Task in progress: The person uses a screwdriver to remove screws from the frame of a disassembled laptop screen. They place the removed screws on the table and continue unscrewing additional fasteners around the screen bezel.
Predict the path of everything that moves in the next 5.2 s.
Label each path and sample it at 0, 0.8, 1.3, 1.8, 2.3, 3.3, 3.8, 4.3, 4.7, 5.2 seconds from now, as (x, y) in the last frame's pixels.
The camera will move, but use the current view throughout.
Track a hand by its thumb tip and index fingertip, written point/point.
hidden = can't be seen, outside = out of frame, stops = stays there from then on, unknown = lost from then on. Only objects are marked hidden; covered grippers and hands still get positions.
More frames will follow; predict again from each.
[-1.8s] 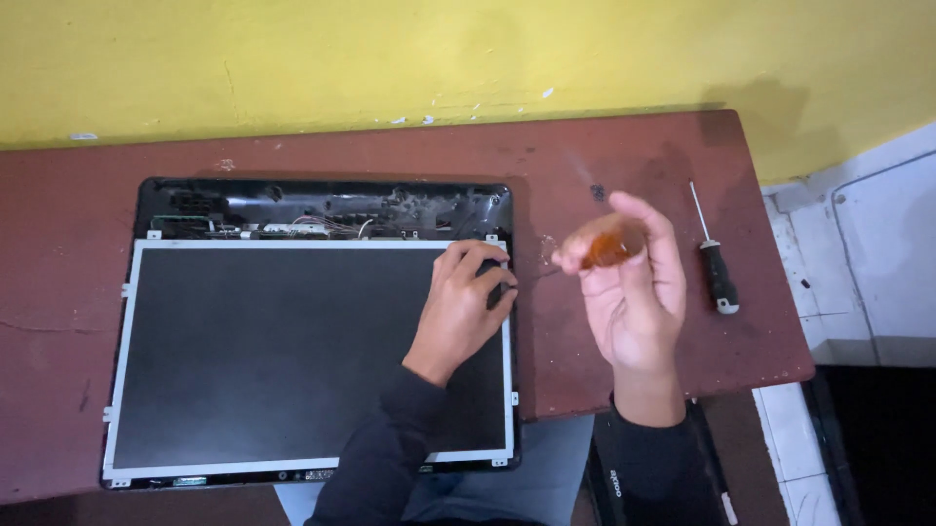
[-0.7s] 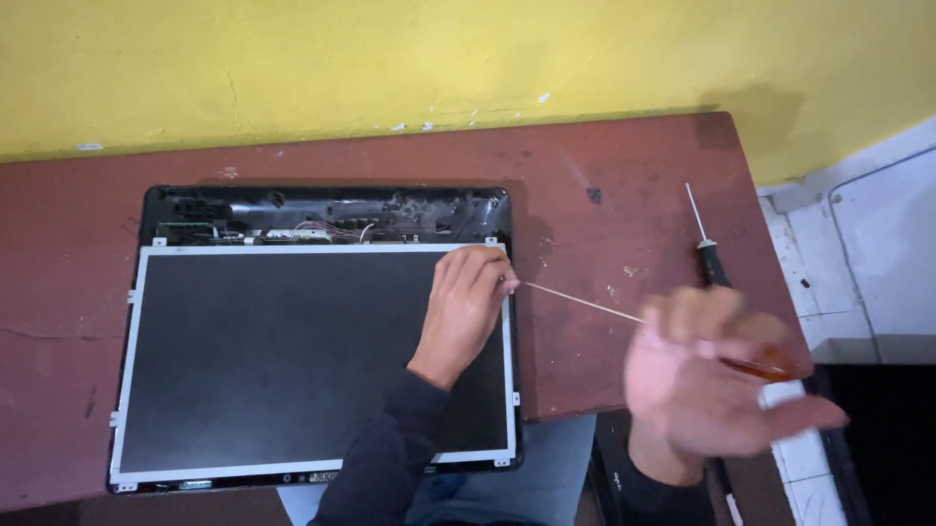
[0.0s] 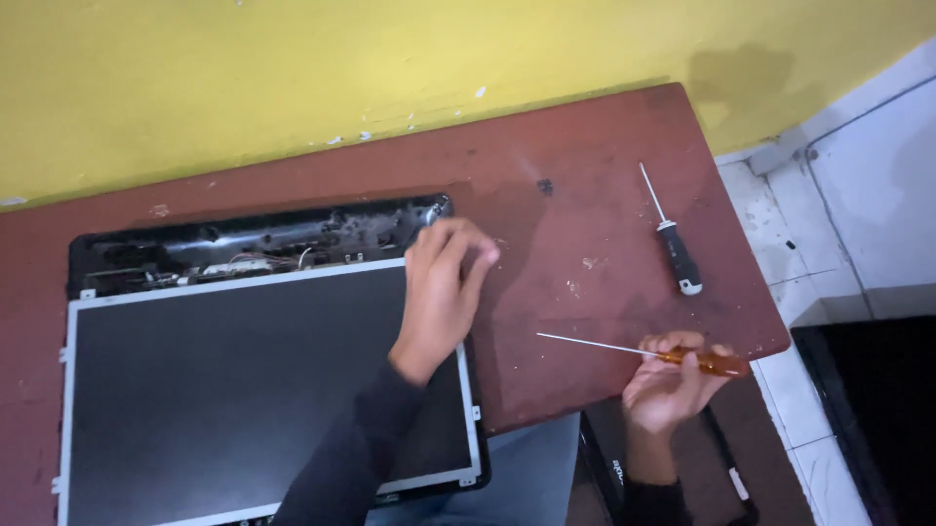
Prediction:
orange-handled screwdriver: (676, 357) (669, 366) (667, 366) (664, 365) (642, 312) (428, 137) (428, 144) (426, 172) (427, 185) (411, 184)
small dark screw: (494, 250) (548, 191) (548, 195) hidden hidden hidden hidden hidden hidden hidden
left hand: (491, 252)/(489, 253) (545, 186)/(544, 189) (544, 184)/(547, 188) (487, 159)/(491, 160) (392, 266)/(384, 241) (444, 290)/(419, 239) (444, 288)/(421, 240) (442, 292)/(419, 243) (442, 292)/(404, 232) (444, 293)/(403, 232)
right hand: (686, 354)/(712, 352) (692, 378)/(700, 366) (695, 381)/(700, 365) (673, 372)/(698, 363) (664, 313)/(688, 300) (405, 171)/(424, 110) (405, 175)/(425, 113) (407, 201)/(422, 143) (418, 213)/(401, 145) (420, 182)/(404, 147)

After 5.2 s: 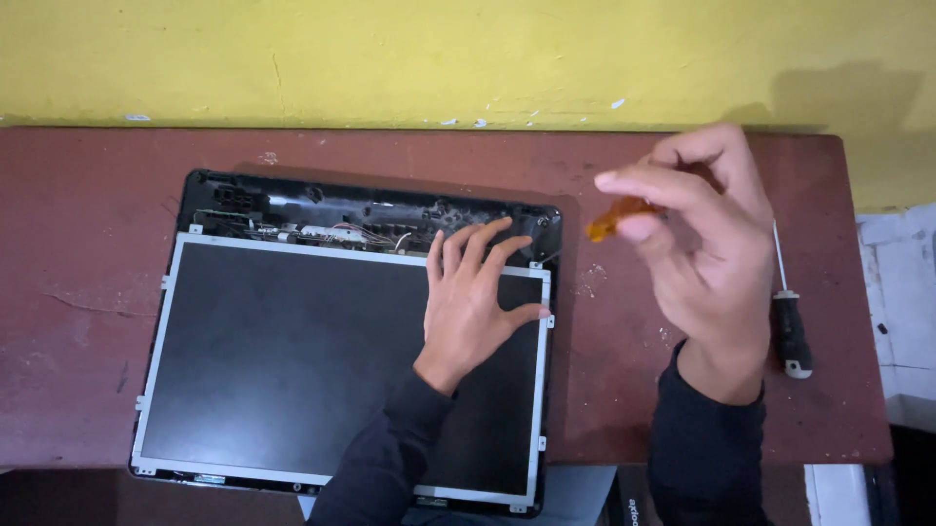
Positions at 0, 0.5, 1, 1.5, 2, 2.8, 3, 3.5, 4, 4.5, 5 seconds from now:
orange-handled screwdriver: (608, 222) (608, 221) (604, 218) (602, 223) (608, 217) (598, 243) (612, 243) (628, 224) (603, 213) (563, 240) (617, 228)
right hand: (629, 226)/(606, 176) (633, 216)/(655, 198) (606, 213)/(643, 200) (603, 219)/(640, 223) (616, 219)/(659, 212) (665, 222)/(646, 234) (641, 241)/(651, 218) (714, 212)/(632, 201) (646, 203)/(593, 145) (577, 250)/(533, 221) (621, 244)/(623, 203)

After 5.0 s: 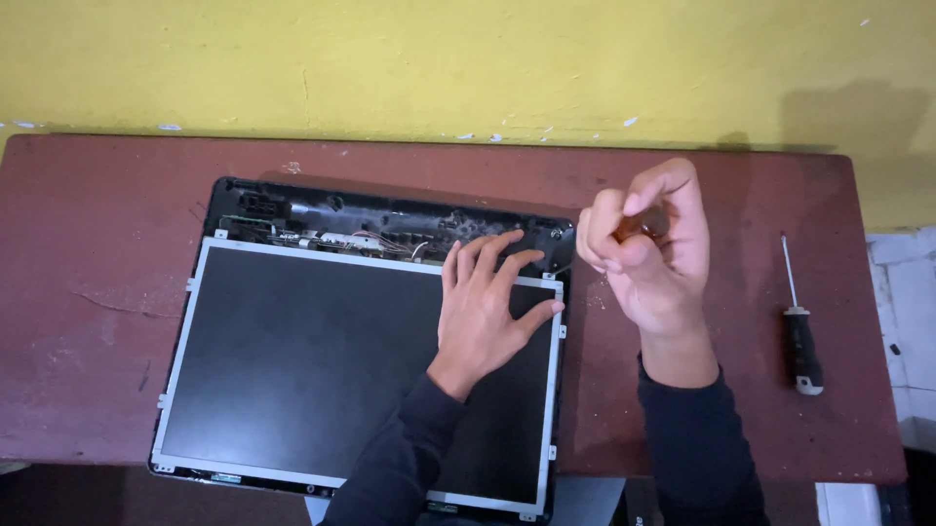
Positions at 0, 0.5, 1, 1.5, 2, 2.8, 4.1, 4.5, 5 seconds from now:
orange-handled screwdriver: (629, 229) (620, 216) (627, 223) (625, 236) (606, 242) (600, 238) (619, 245) (615, 241) (624, 239)
right hand: (633, 244)/(634, 206) (657, 210)/(620, 133) (660, 222)/(636, 199) (643, 259)/(623, 207) (656, 231)/(583, 192) (596, 244)/(596, 206) (657, 252)/(633, 240) (647, 239)/(621, 220) (669, 237)/(643, 218)

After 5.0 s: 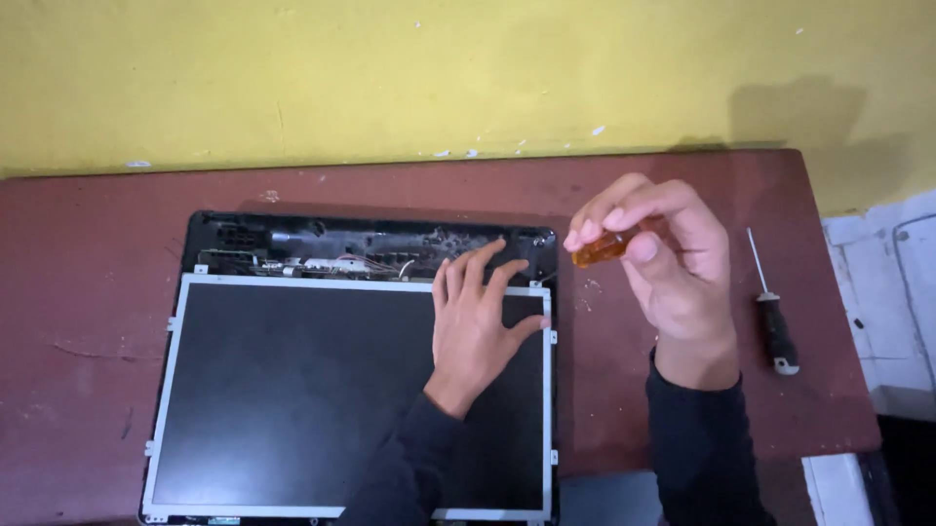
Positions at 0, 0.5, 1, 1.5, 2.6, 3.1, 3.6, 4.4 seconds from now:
orange-handled screwdriver: (600, 248) (592, 244) (610, 233) (630, 221) (621, 231) (616, 245) (622, 247) (626, 256)
left hand: (545, 320)/(522, 266) (539, 317)/(521, 270) (543, 304)/(521, 265) (542, 299)/(523, 272) (541, 294)/(529, 274) (531, 289)/(534, 275) (537, 289)/(535, 278) (529, 270)/(527, 274)
right hand: (639, 244)/(615, 228) (622, 247)/(602, 227) (621, 251)/(620, 233) (660, 216)/(628, 206) (652, 228)/(584, 187) (643, 248)/(594, 238) (635, 263)/(619, 235) (639, 278)/(592, 250)

